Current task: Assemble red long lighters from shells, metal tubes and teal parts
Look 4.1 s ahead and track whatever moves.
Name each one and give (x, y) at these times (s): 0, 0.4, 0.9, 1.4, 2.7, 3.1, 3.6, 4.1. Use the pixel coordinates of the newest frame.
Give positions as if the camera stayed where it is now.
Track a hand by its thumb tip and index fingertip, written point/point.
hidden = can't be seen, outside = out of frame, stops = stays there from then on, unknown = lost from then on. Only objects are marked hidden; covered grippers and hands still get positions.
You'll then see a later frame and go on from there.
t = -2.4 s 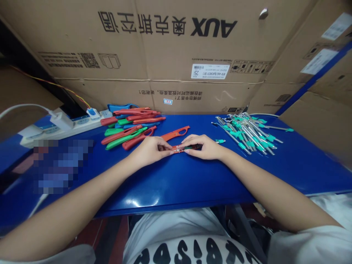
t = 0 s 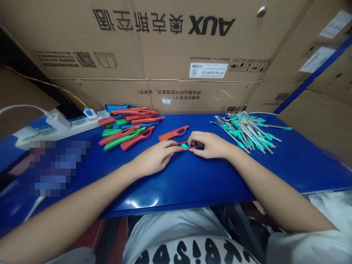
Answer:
red shell cover half: (173, 133) (173, 133) (173, 133) (173, 133) (174, 136) (172, 135) (180, 139) (180, 142)
left hand: (173, 153)/(187, 150) (172, 154)/(186, 151) (174, 154)/(185, 151) (174, 154)/(185, 151) (161, 144)/(162, 143) (159, 144)/(160, 144) (172, 140)/(171, 141) (172, 140)/(173, 139)
right hand: (193, 150)/(191, 148) (196, 147)/(194, 148) (197, 149)/(193, 149) (200, 148)/(194, 148) (198, 140)/(192, 140) (196, 141)/(189, 140) (190, 141)/(183, 127) (186, 149)/(184, 138)

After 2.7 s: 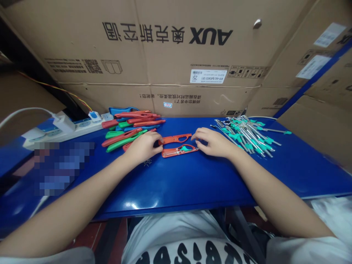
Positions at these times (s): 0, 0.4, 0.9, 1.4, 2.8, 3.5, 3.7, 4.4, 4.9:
red lighter body with teal trigger: (179, 151) (179, 151) (179, 151) (180, 152) (180, 149) (180, 140) (181, 141) (173, 151) (175, 146)
red shell cover half: (174, 139) (173, 138) (180, 142) (181, 144) (180, 147) (180, 138) (181, 139) (173, 150) (175, 144)
left hand: (162, 146)/(163, 145) (160, 146)/(161, 147) (173, 142)/(171, 144) (173, 143)/(174, 141) (172, 154)/(176, 147) (169, 143)/(170, 140) (170, 145)/(171, 140) (175, 146)/(174, 157) (174, 151)/(175, 146)
right hand: (198, 143)/(192, 143) (196, 143)/(189, 142) (190, 144)/(184, 130) (187, 152)/(184, 141) (190, 150)/(182, 145) (189, 143)/(190, 139) (192, 141)/(194, 140) (190, 144)/(184, 141) (185, 146)/(182, 141)

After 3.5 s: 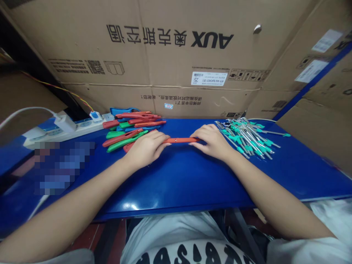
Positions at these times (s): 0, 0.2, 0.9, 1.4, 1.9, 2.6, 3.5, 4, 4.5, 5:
red lighter body with teal trigger: (181, 141) (182, 141) (174, 152) (176, 146) (177, 148) (173, 146) (174, 151) (178, 147) stops
red shell cover half: (181, 139) (182, 140) (174, 150) (176, 145) (177, 147) (173, 145) (174, 151) (178, 146) stops
metal tube with teal collar: (218, 139) (218, 139) (218, 139) (218, 139) (206, 141) (194, 143) (202, 148) (204, 142) (209, 145) (214, 145)
left hand: (170, 144)/(170, 141) (171, 145)/(172, 141) (176, 147)/(175, 157) (175, 151)/(176, 147) (174, 152)/(174, 147) (170, 149)/(170, 146) (173, 154)/(174, 154) (174, 152)/(175, 143) (170, 151)/(173, 146) (170, 149)/(174, 143)
right hand: (190, 144)/(191, 140) (193, 142)/(195, 141) (191, 145)/(185, 142) (186, 147)/(183, 142) (186, 149)/(183, 146) (191, 145)/(190, 143) (188, 151)/(189, 153) (196, 145)/(196, 145) (197, 149)/(197, 146) unknown

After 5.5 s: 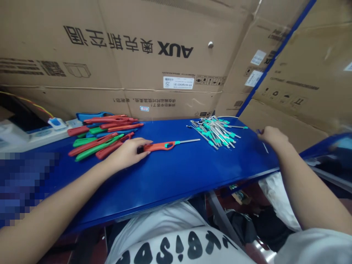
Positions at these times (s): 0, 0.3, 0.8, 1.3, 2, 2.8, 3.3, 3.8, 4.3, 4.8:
red lighter body with teal trigger: (158, 147) (157, 146) (169, 145) (146, 149) (159, 148) (159, 148) (159, 148) (159, 148) (156, 149) (156, 148)
red shell cover half: (158, 146) (157, 145) (169, 144) (165, 145) (159, 148) (159, 148) (159, 148) (159, 148) (156, 148) (155, 148)
metal tube with teal collar: (188, 141) (185, 142) (182, 142) (180, 141) (189, 139) stops
purple-handled screwdriver: (262, 138) (188, 119) (141, 149) (141, 147) (161, 130) (164, 129) (164, 128) (162, 129) (153, 136) (153, 136)
small screw: hidden hidden hidden (125, 165) (145, 145) (149, 143) (148, 141) (147, 144) hidden hidden
left hand: (152, 151)/(154, 144) (150, 152)/(148, 143) (145, 152)/(147, 147) (147, 152)/(147, 149) (148, 167)/(153, 139) (142, 159)/(148, 140) (150, 144)/(150, 144) (150, 146)/(150, 147) (155, 158)/(154, 159) (155, 157)/(156, 157)
right hand: (255, 130)/(265, 131) (179, 120)/(185, 113) (138, 144)/(143, 144) (139, 140)/(144, 142) (163, 118)/(166, 124) (167, 118)/(170, 122) (166, 118)/(169, 122) (163, 117)/(166, 123) (146, 139)/(142, 122) (147, 138)/(142, 122)

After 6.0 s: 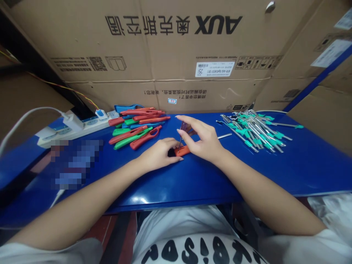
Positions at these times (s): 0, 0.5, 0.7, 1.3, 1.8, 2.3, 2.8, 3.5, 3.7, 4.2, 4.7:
right hand: (181, 132)/(175, 119) (180, 136)/(170, 122) (178, 137)/(168, 123) (181, 132)/(170, 121) (178, 134)/(170, 124) (175, 135)/(174, 126) (177, 135)/(169, 128) (177, 134)/(174, 128) (181, 129)/(170, 122) (179, 132)/(168, 125) (178, 134)/(172, 130)

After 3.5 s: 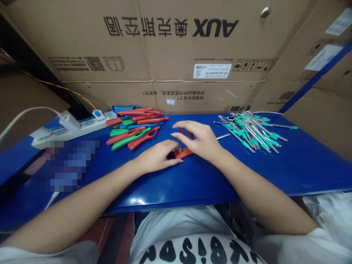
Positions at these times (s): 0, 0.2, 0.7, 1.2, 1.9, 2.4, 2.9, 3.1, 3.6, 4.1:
purple-handled screwdriver: (181, 134) (180, 137) (179, 139) (179, 137) (178, 138) (179, 138) (179, 139) (179, 146) (178, 148) (179, 141)
right hand: (174, 135)/(172, 129) (178, 130)/(168, 123) (176, 133)/(166, 126) (176, 135)/(169, 131) (178, 135)/(165, 126) (177, 133)/(167, 128) (174, 137)/(166, 133) (172, 140)/(166, 134) (172, 139)/(168, 135) (176, 135)/(168, 127)

